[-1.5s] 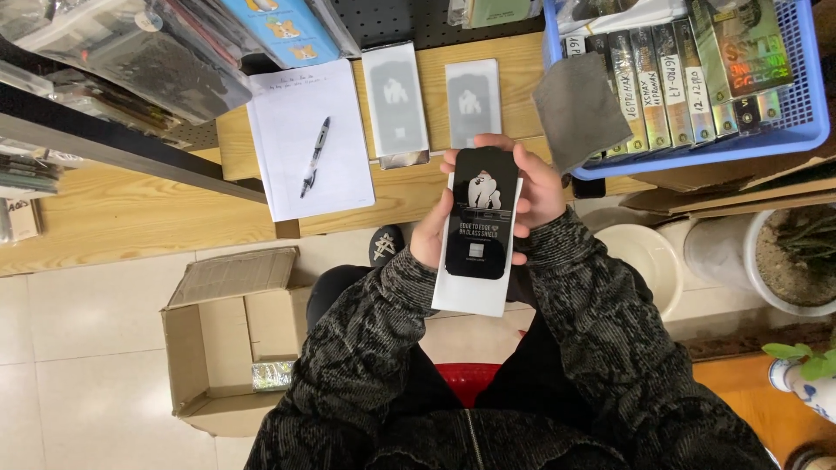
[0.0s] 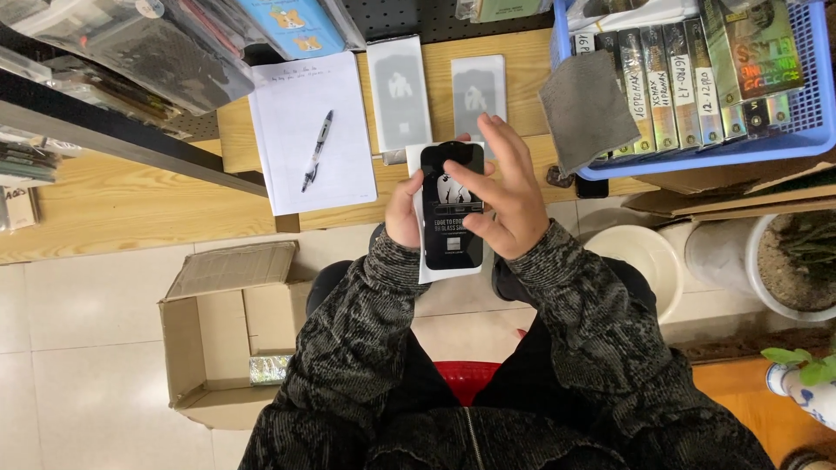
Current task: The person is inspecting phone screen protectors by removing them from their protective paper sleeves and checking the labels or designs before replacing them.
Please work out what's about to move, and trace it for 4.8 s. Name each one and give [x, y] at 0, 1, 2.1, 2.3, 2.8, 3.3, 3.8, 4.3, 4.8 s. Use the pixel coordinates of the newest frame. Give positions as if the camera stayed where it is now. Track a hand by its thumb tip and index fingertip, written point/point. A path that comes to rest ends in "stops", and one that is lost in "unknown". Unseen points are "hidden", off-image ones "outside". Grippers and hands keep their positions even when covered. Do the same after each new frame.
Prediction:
black screen protector with gorilla logo: [452, 205] [419, 190] [414, 185] [437, 196] [466, 217] [466, 217] [453, 203] [445, 199] [416, 185]
white translucent paper sleeve: [447, 214] [412, 199] [408, 197] [427, 207] [457, 223] [457, 223] [443, 211] [433, 207] [408, 193]
left hand: [421, 157]/[465, 142] [383, 157]/[424, 112] [377, 152]/[410, 109] [407, 157]/[447, 122] [439, 166]/[485, 151] [442, 168]/[479, 151] [418, 166]/[468, 153] [404, 155]/[440, 146] [372, 141]/[433, 132]
right hand: [465, 223]/[443, 167] [428, 288]/[397, 240] [420, 291]/[388, 243] [430, 263]/[405, 216] [472, 225]/[452, 164] [467, 226]/[455, 158] [482, 207]/[483, 133] [472, 201]/[472, 132] [457, 220]/[441, 162]

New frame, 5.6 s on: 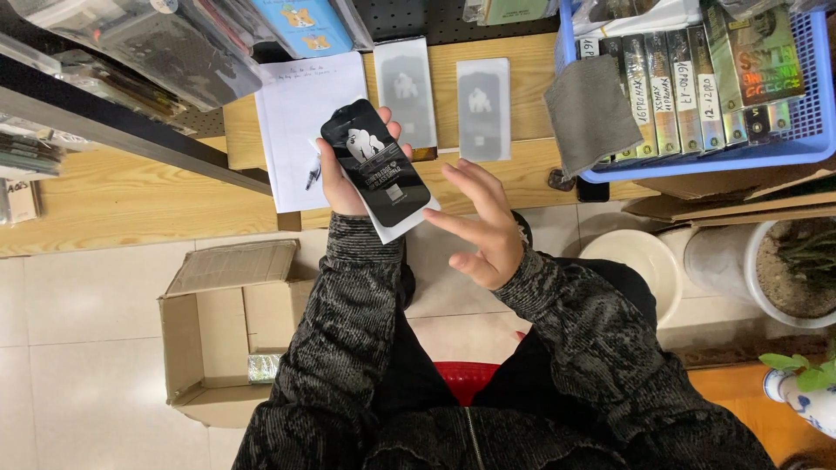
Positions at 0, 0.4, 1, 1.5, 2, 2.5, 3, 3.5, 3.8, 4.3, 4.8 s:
black screen protector with gorilla logo: [375, 163] [396, 168] [382, 166] [381, 166] [400, 170] [445, 194] [475, 211] [464, 190] [494, 185] [506, 188] [502, 191]
white translucent paper sleeve: [374, 179] [393, 179] [386, 178] [385, 178] [397, 182] [423, 199] [453, 204] [446, 200] stops
left hand: [320, 138]/[368, 109] [343, 136]/[369, 104] [326, 136]/[356, 102] [324, 135]/[354, 102] [348, 138]/[369, 106] [418, 156]/[438, 125] [485, 208]/[476, 141] [488, 197]/[457, 128] [432, 168]/[431, 122] [449, 171]/[448, 126] [454, 171]/[454, 131]
right hand: [454, 264]/[423, 214] [426, 285]/[400, 232] [447, 258]/[425, 207] [449, 259]/[431, 203] [431, 286]/[409, 235] [452, 263]/[424, 216] [491, 221]/[467, 171] [479, 181]/[479, 139] [522, 144]/[471, 141] [561, 140]/[500, 173] [560, 149]/[480, 176]

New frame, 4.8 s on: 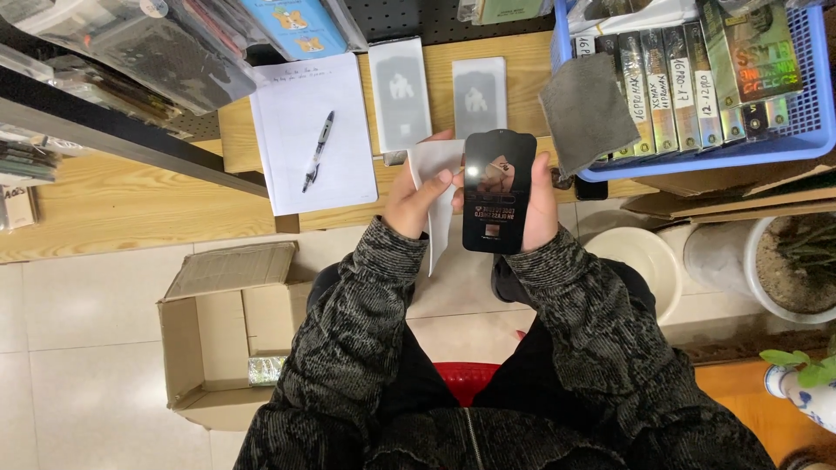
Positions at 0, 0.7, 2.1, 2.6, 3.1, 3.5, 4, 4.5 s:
black screen protector with gorilla logo: [498, 192] [489, 193] [472, 185] [454, 176] [439, 174] stops
left hand: [449, 173]/[450, 132] [442, 162]/[444, 135] [479, 181]/[459, 135] [444, 163]/[450, 147] [406, 165]/[464, 163] [395, 159]/[468, 164] [394, 159]/[476, 157] [398, 156]/[478, 154]
right hand: [555, 149]/[475, 178] [532, 164]/[464, 165] [484, 165]/[489, 133] [511, 150]/[498, 127] [491, 164]/[469, 164] [481, 178]/[465, 190] [481, 176]/[468, 199] [480, 176]/[469, 201]

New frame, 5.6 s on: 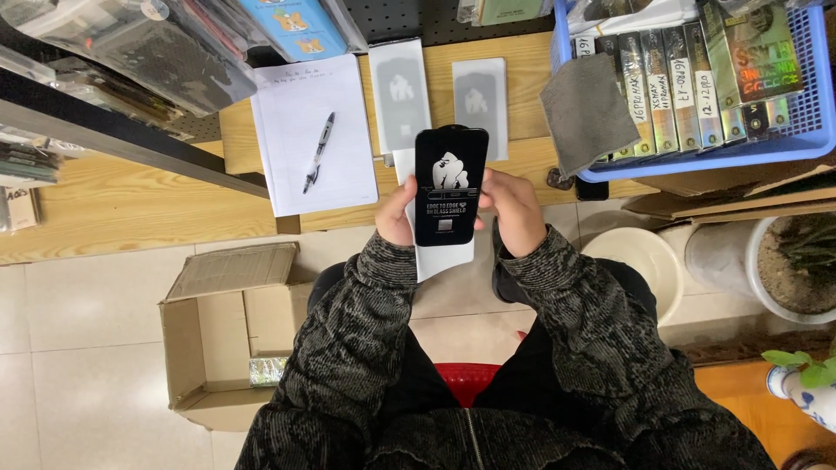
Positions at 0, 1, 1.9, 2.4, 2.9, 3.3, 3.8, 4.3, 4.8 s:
black screen protector with gorilla logo: [448, 185] [569, 153] [489, 170] [470, 208] [470, 210] [431, 191] [452, 168] [494, 198] [472, 221]
white translucent paper sleeve: [436, 215] [452, 172] [471, 203] [470, 205] [470, 206] [430, 188] [452, 165] [494, 196] [471, 219]
left hand: [412, 170]/[468, 164] [458, 173]/[460, 168] [480, 183]/[474, 175] [480, 174]/[472, 173] [476, 174]/[469, 173] [417, 147]/[414, 148] [438, 154]/[440, 164] [492, 193]/[476, 200] [473, 177]/[466, 189]
right hand: [484, 180]/[467, 191] [638, 144]/[620, 100] [508, 167]/[515, 131] [480, 180]/[480, 153] [478, 178]/[482, 168] [435, 240]/[434, 233] [433, 210]/[430, 216] [520, 146]/[509, 162] [488, 166]/[485, 175]

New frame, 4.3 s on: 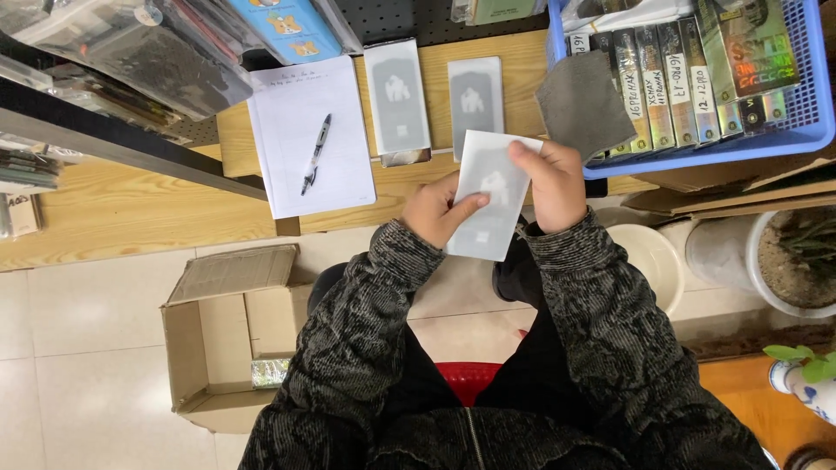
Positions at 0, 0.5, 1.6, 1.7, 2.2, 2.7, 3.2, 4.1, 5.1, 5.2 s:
black screen protector with gorilla logo: [491, 197] [469, 221] [481, 113] [471, 118] [477, 112] [477, 112] [476, 112] [483, 132] [442, 193] [442, 182]
white translucent paper sleeve: [491, 195] [468, 218] [480, 111] [471, 117] [478, 109] [478, 109] [478, 110] [486, 127] [441, 192] [445, 190]
left hand: [488, 192]/[473, 199] [469, 176]/[463, 189] [445, 187]/[442, 179] [433, 177]/[435, 171] [386, 125]/[380, 120] [385, 135]/[384, 122] [390, 132]/[383, 118] [458, 174]/[448, 159] [444, 176]/[444, 187] [444, 182]/[442, 192]
right hand: [516, 145]/[506, 161] [484, 165]/[481, 174] [481, 145]/[474, 171] [474, 147]/[471, 175] [455, 168]/[451, 163] [456, 178]/[455, 175] [481, 150]/[506, 160] [502, 158]/[511, 153] [439, 240]/[442, 249] [436, 227]/[438, 234]

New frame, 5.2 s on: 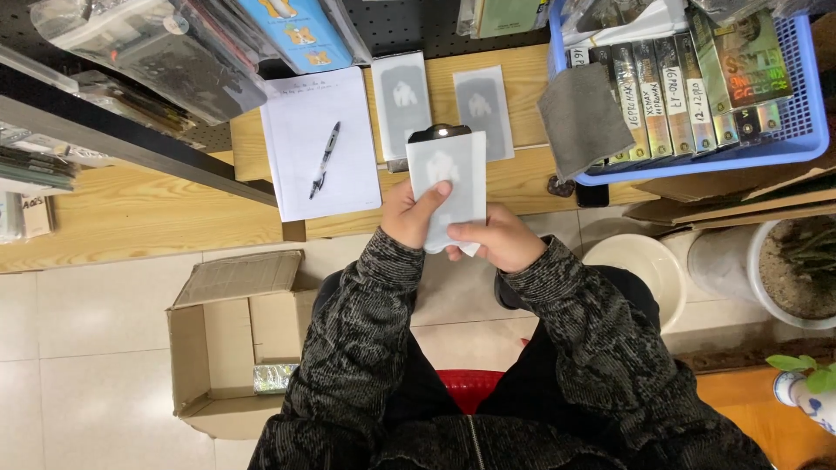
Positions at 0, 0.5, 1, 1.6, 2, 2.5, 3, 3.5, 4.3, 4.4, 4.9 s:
black screen protector with gorilla logo: [445, 185] [432, 190] [432, 174] [502, 221] [573, 159] [491, 216] [475, 229] [461, 220] [432, 204] [423, 198] [413, 193]
white translucent paper sleeve: [448, 193] [436, 204] [440, 196] [503, 265] [507, 281] [487, 252] [476, 237] [461, 224] [430, 206] [420, 202] [412, 198]
left hand: [448, 186]/[446, 196] [431, 159]/[458, 159] [442, 155]/[454, 158] [510, 222]/[526, 219] [506, 252]/[559, 248] [455, 187]/[527, 210] [441, 184]/[502, 190] [429, 175]/[485, 174] [398, 154]/[447, 127] [385, 153]/[437, 126] [373, 153]/[417, 124]
right hand: [439, 228]/[441, 236] [429, 250]/[430, 249] [431, 240]/[434, 234] [549, 163]/[489, 142] [647, 117]/[595, 90] [537, 152]/[492, 140] [522, 152]/[482, 142] [515, 175]/[492, 136] [443, 254]/[420, 203] [436, 269]/[409, 219] [422, 303]/[390, 255]

